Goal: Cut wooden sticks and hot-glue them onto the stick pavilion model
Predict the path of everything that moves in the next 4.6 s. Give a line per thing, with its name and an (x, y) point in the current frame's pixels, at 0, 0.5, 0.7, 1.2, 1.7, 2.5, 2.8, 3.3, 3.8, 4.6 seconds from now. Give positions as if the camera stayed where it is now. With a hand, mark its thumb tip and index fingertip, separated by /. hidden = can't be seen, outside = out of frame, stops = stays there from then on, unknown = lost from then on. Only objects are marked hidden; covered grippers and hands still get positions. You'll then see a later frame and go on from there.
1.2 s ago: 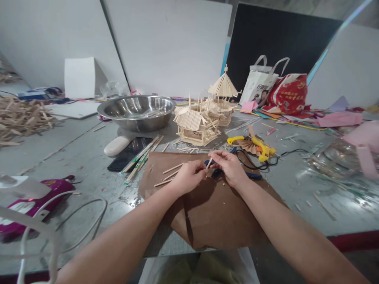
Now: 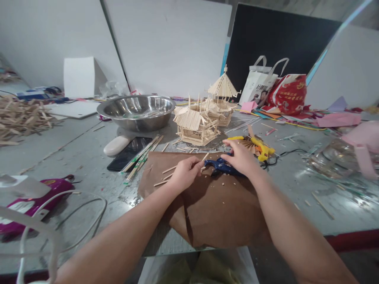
blue cutting pliers: (221, 166) (220, 158) (221, 156) (217, 141) (221, 143) (208, 152) stops
short wooden stick: (204, 159) (197, 152) (194, 151) (189, 149) (195, 150) (197, 153) stops
left hand: (204, 163)/(202, 170) (198, 156)/(198, 166) (195, 154)/(197, 163) (191, 152)/(195, 158) (197, 155)/(196, 165) stops
right hand: (223, 156)/(223, 146) (229, 166)/(227, 163) (228, 162)/(225, 154) (221, 155)/(222, 153) (220, 156)/(205, 153) (209, 167)/(210, 149) (208, 168)/(210, 150) (211, 165)/(211, 151) (211, 166)/(210, 154) (211, 166)/(212, 158)

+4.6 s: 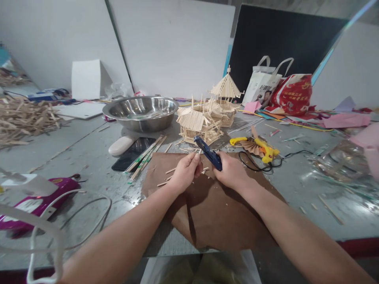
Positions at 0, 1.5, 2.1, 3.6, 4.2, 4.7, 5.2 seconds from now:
blue cutting pliers: (208, 153) (215, 149) (208, 153) (210, 153) (219, 157) (212, 157) (213, 156)
left hand: (201, 155)/(200, 167) (202, 156)/(204, 164) (204, 157)/(204, 165) (200, 155)/(200, 164) (197, 154)/(200, 163) (201, 159)/(205, 159) (200, 159)/(200, 165)
right hand: (214, 166)/(215, 158) (220, 160)/(220, 151) (214, 165)/(213, 153) (220, 164)/(219, 148) (231, 164)/(225, 147) (224, 165)/(218, 144) (223, 165)/(218, 144)

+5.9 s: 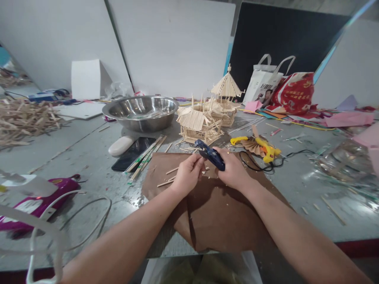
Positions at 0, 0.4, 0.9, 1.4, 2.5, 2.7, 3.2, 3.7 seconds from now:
blue cutting pliers: (210, 155) (210, 155) (210, 155) (209, 155) (208, 154) (208, 154) (208, 153) (217, 147)
right hand: (219, 168)/(212, 149) (219, 168)/(212, 151) (219, 167)/(214, 150) (218, 168)/(214, 151) (218, 167)/(215, 155) (217, 167)/(215, 156) (216, 166)/(216, 159) (219, 157)/(225, 156)

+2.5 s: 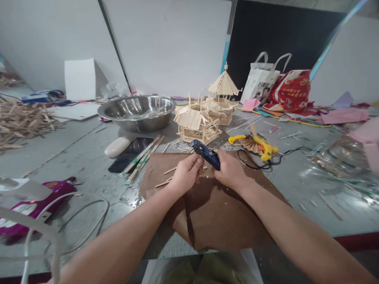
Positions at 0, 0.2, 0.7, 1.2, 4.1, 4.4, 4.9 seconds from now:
blue cutting pliers: (206, 154) (206, 154) (206, 152) (214, 146) (214, 161) stops
yellow hot glue gun: (265, 147) (265, 147) (265, 147) (265, 147) (269, 130) (261, 112) (216, 100)
short wooden stick: hidden hidden (198, 154) (200, 153) (199, 127) stops
left hand: (204, 159)/(202, 169) (203, 159)/(202, 169) (203, 158)/(201, 167) (204, 158)/(204, 164) (200, 128)/(200, 135) stops
right hand: (216, 166)/(213, 154) (215, 166)/(213, 155) (214, 165)/(214, 158) (216, 156)/(223, 155) (262, 137)/(267, 138) (258, 117)/(258, 123) (217, 110)/(221, 114)

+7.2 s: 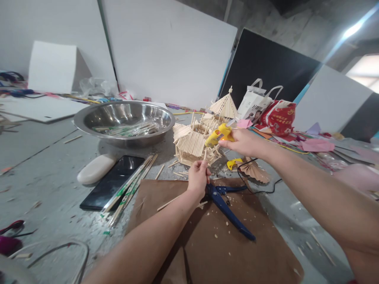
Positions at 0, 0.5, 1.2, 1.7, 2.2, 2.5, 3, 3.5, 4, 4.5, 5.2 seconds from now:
yellow hot glue gun: (220, 135) (225, 132) (223, 133) (221, 132) (221, 132) (224, 130) (222, 132) (230, 131) (250, 144) (260, 146) (260, 148)
left hand: (207, 160)/(206, 166) (206, 156)/(204, 163) (205, 154)/(203, 162) (206, 155)/(203, 161) (207, 155)/(203, 160) (207, 156)/(202, 160) (206, 156)/(202, 160) (206, 158)/(203, 160) (208, 166)/(207, 164) (175, 171)/(175, 175) (174, 176)/(173, 179)
right hand: (220, 143)/(222, 143) (225, 139)/(229, 143) (223, 140)/(224, 140) (221, 140)/(223, 141) (220, 141)/(223, 142) (223, 138)/(225, 138) (222, 140)/(222, 138) (230, 139)/(232, 143) (249, 148)/(246, 153) (260, 150)/(252, 151) (260, 152)/(252, 152)

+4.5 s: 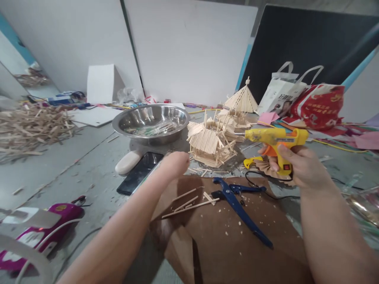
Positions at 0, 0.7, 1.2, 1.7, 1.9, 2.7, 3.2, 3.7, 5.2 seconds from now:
yellow hot glue gun: (277, 142) (278, 144) (279, 143) (272, 145) (253, 152) (249, 154) (254, 149) (251, 153) (280, 142)
thin wooden stick: hidden (193, 171) (193, 170) (219, 171) (225, 168) (230, 169) (223, 155) (228, 161) (213, 170)
left hand: (188, 166)/(189, 170) (189, 171)/(188, 173) (189, 171)/(189, 173) (214, 173)/(218, 172) (226, 175)/(227, 174) (233, 174)/(229, 179) (222, 158)/(222, 160) (226, 164)/(226, 170) (204, 171)/(205, 173)
right hand: (277, 147)/(267, 147) (277, 150)/(268, 149) (278, 150)/(269, 150) (259, 153)/(258, 151) (241, 160)/(242, 156) (234, 163)/(235, 158) (240, 156)/(244, 151) (236, 159)/(238, 155) (263, 147)/(266, 143)

